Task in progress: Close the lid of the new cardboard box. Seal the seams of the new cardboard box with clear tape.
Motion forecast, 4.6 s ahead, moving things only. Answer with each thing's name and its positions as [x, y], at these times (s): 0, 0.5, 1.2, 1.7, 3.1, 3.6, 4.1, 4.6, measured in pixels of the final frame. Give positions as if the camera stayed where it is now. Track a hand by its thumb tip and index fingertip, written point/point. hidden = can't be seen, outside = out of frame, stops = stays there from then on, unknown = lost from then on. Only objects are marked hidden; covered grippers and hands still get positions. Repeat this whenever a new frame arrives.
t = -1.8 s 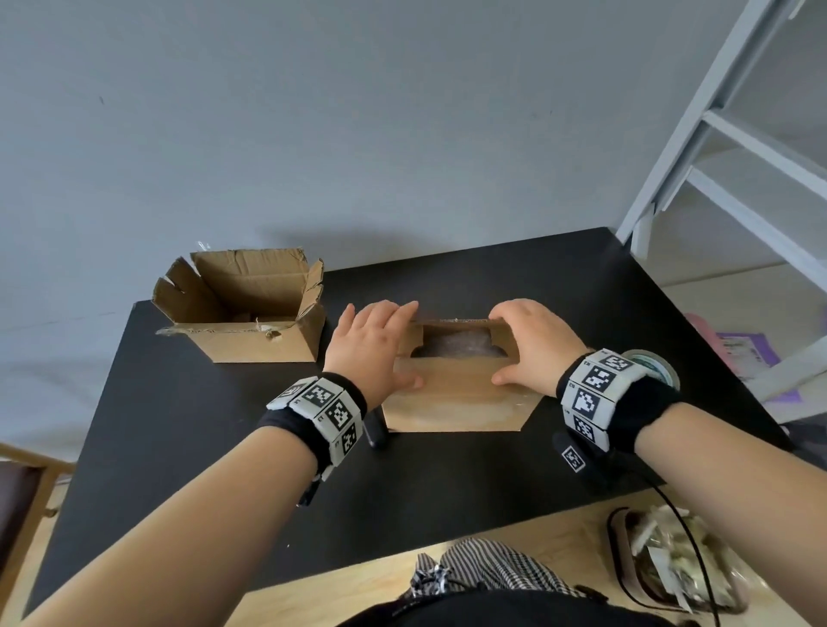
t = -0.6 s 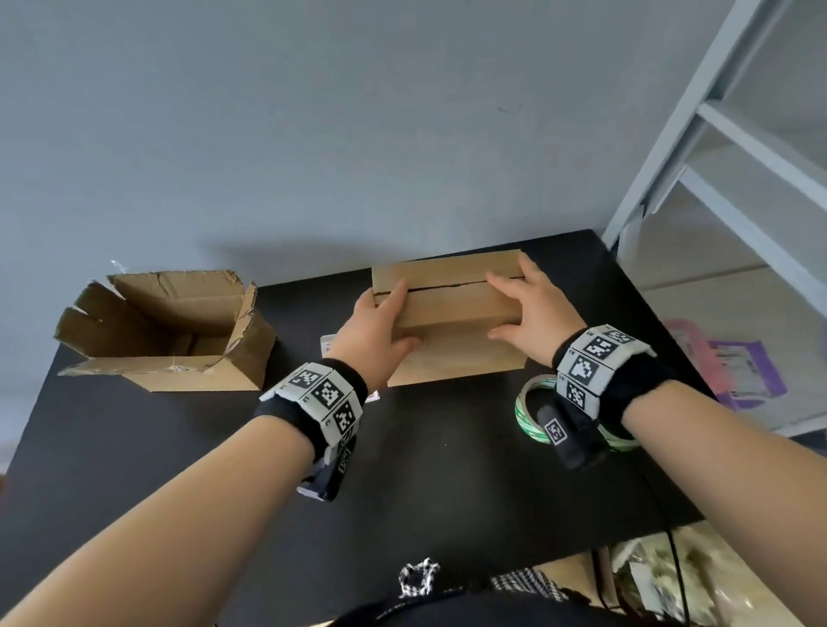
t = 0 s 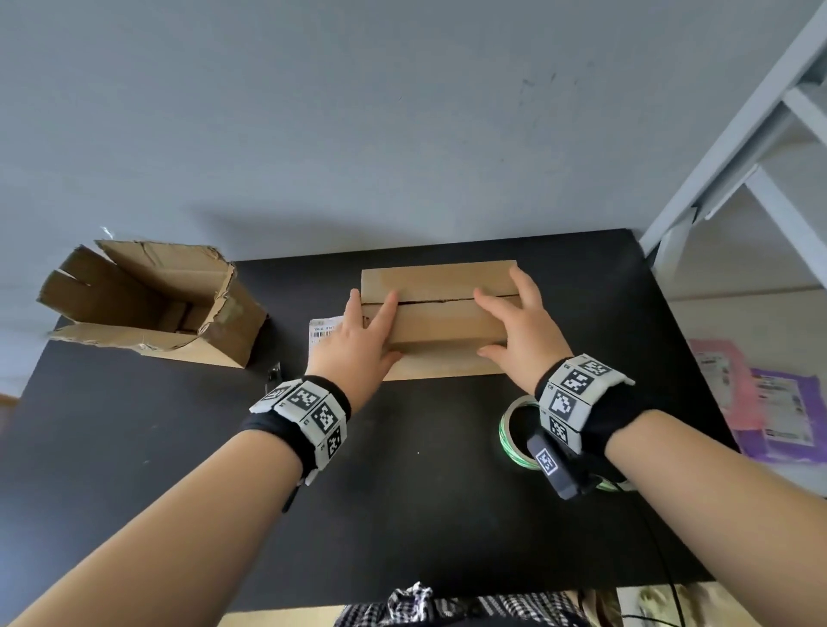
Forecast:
clear tape roll with green core: [529, 432] [529, 432] [461, 432] [390, 391] [386, 349] [383, 335] [384, 327] [384, 326]
left hand: [401, 346]/[393, 286] [437, 356]/[425, 291] [425, 429]/[433, 368] [381, 440]/[371, 339] [387, 365]/[365, 365] [364, 340]/[350, 339] [356, 314]/[364, 310] [355, 311]/[354, 280]
right hand: [484, 349]/[475, 291] [498, 395]/[522, 374] [452, 410]/[456, 399] [374, 369]/[380, 352] [403, 337]/[412, 327] [394, 329]/[401, 327] [385, 330]/[379, 335] [382, 334]/[394, 343]

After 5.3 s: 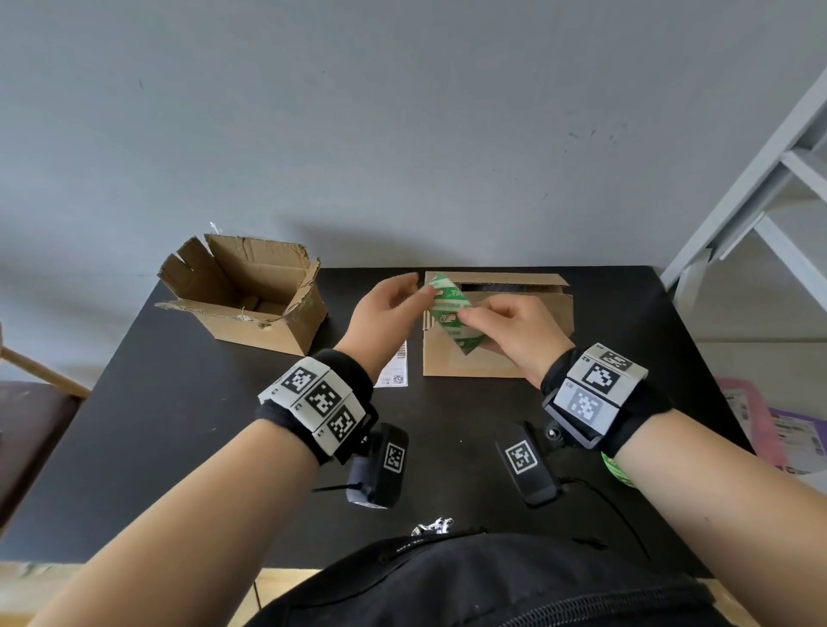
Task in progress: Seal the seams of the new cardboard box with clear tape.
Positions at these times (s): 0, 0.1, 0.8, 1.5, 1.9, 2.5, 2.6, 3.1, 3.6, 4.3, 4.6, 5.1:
clear tape roll with green core: [454, 313] [453, 313] [448, 308] [461, 317] [460, 321] [461, 328] [459, 328] [451, 320] [451, 311] [452, 317] [452, 317] [449, 336]
left hand: [434, 289]/[424, 280] [432, 290]/[435, 307] [440, 321]/[455, 306] [455, 332]/[454, 333] [453, 346]/[450, 341] [453, 360]/[442, 361] [451, 361]/[440, 362] [448, 353]/[446, 343] [440, 313]/[449, 304] [440, 329]/[450, 305] [440, 329]/[451, 301] [438, 316]/[452, 317]
right hand: [458, 309]/[457, 326] [458, 312]/[454, 324] [453, 315]/[454, 328] [464, 307]/[456, 307] [470, 305]/[458, 304] [477, 306]/[464, 311] [473, 308]/[460, 312] [464, 318]/[451, 308] [453, 324]/[441, 313] [459, 323]/[442, 314] [459, 318]/[445, 312] [439, 333]/[435, 294]

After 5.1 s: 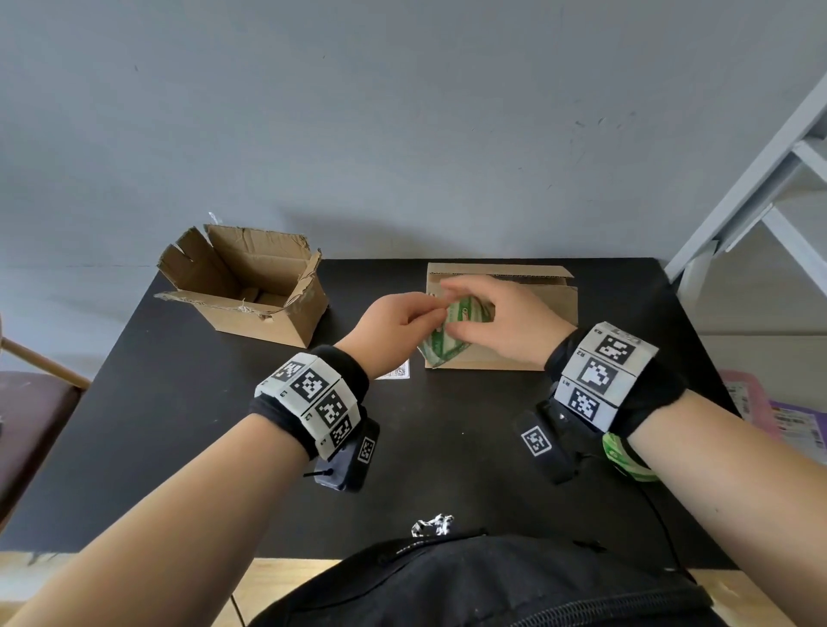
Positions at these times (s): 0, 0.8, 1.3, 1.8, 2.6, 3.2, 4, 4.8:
clear tape roll with green core: [452, 328] [444, 324] [446, 322] [443, 317] [470, 320] [476, 316] [469, 309] [487, 315]
left hand: [442, 308]/[455, 309] [444, 319]/[445, 300] [448, 316]/[449, 297] [437, 306]/[442, 292] [446, 288]/[446, 295] [446, 301]/[441, 306] [433, 281]/[430, 288] [453, 299]/[427, 282]
right hand: [443, 325]/[438, 286] [464, 310]/[453, 314] [479, 311]/[458, 314] [468, 316]/[449, 304] [446, 316]/[457, 309] [454, 331]/[456, 311] [458, 325]/[450, 317] [472, 321]/[466, 311]

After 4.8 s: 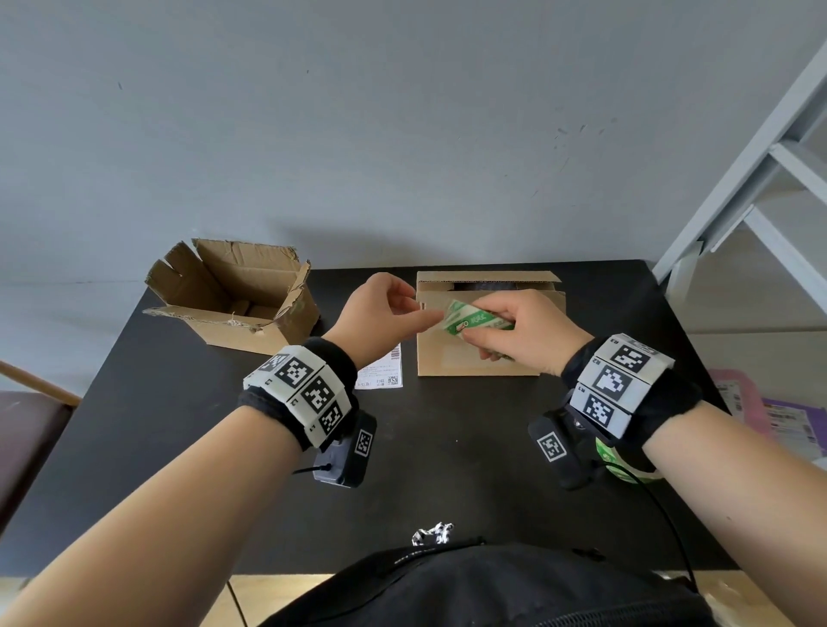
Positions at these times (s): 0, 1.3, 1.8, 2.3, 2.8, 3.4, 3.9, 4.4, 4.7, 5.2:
clear tape roll with green core: [476, 323] [485, 332] [508, 328] [544, 315] [521, 308] [518, 303] hidden hidden hidden [536, 294]
left hand: [441, 308]/[415, 292] [403, 301]/[406, 306] [389, 291]/[395, 298] [396, 294]/[403, 301] [392, 289]/[400, 294] [405, 286]/[404, 297] [412, 293]/[410, 312] [408, 309]/[395, 308] [439, 294]/[426, 281] [473, 335]/[444, 279]
right hand: [461, 329]/[454, 320] [470, 312]/[476, 322] [484, 302]/[497, 315] [487, 297]/[509, 273] [482, 290]/[515, 282] [488, 287]/[510, 277] [487, 287]/[505, 280] [488, 289]/[500, 282] [490, 285]/[498, 283] [487, 263]/[527, 284]

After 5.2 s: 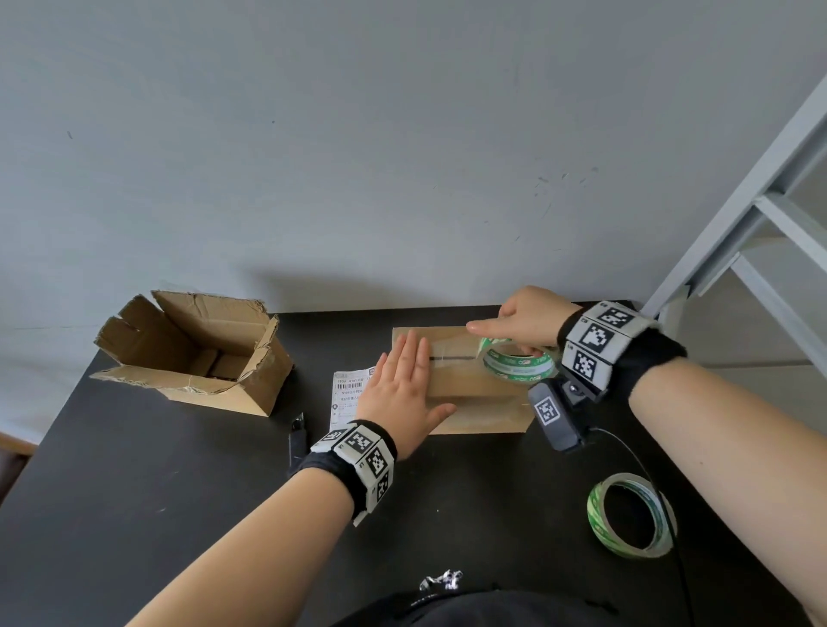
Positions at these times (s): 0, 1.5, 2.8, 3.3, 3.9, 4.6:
intact brown cardboard box: [459, 379] [470, 377] [470, 377] [468, 377] [454, 370] [440, 356]
clear tape roll with green core: [518, 358] [581, 364] [580, 367] [578, 372] [568, 395] [527, 417]
left hand: [453, 398]/[422, 336] [452, 399]/[426, 332] [453, 399]/[427, 332] [450, 398]/[427, 333] [494, 389]/[464, 331] [482, 400]/[480, 341]
right hand: [465, 324]/[509, 345] [552, 340]/[570, 350] [550, 347]/[565, 354] [547, 349]/[564, 357] [535, 366]/[548, 381] [513, 389]/[509, 398]

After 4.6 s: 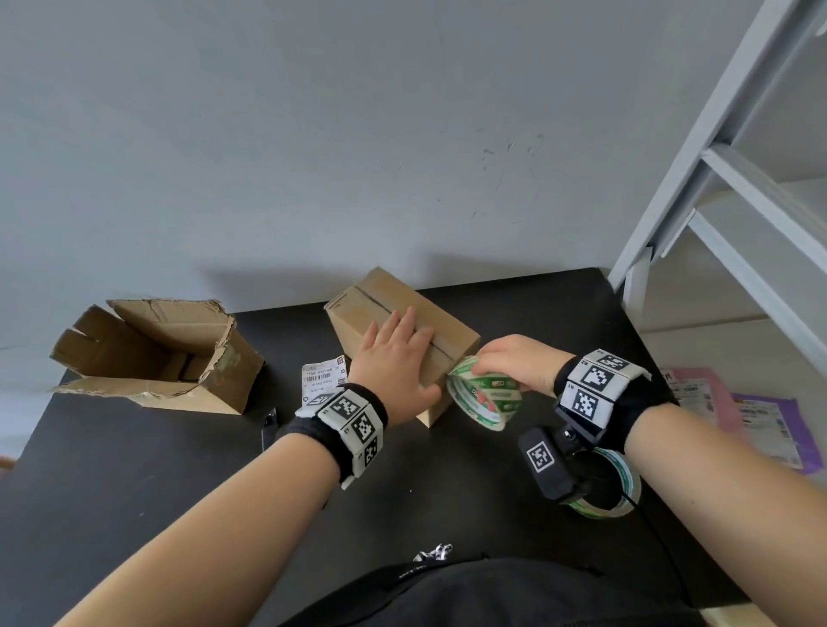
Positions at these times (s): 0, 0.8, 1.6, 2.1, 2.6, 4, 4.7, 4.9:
intact brown cardboard box: [402, 340] [402, 337] [394, 325] [393, 328] [386, 329] [359, 346] [381, 335] [395, 337]
clear tape roll with green core: [485, 393] [488, 414] [439, 426] [442, 420] [430, 423] [409, 432] stops
black utility knife: [269, 432] [269, 432] [269, 432] [269, 432] [269, 432] [207, 434] [409, 348] [421, 339]
left hand: [440, 379]/[436, 321] [445, 364]/[436, 327] [437, 371]/[417, 317] [435, 371]/[417, 319] [421, 373]/[411, 320] [223, 454]/[245, 436] [384, 378]/[368, 350] [389, 380]/[374, 346]
right hand: [468, 366]/[467, 376] [463, 384]/[471, 399] [426, 401]/[431, 409] [431, 396]/[442, 405] [424, 396]/[437, 405] [271, 454]/[270, 437] [431, 366]/[436, 344] [437, 359]/[442, 337]

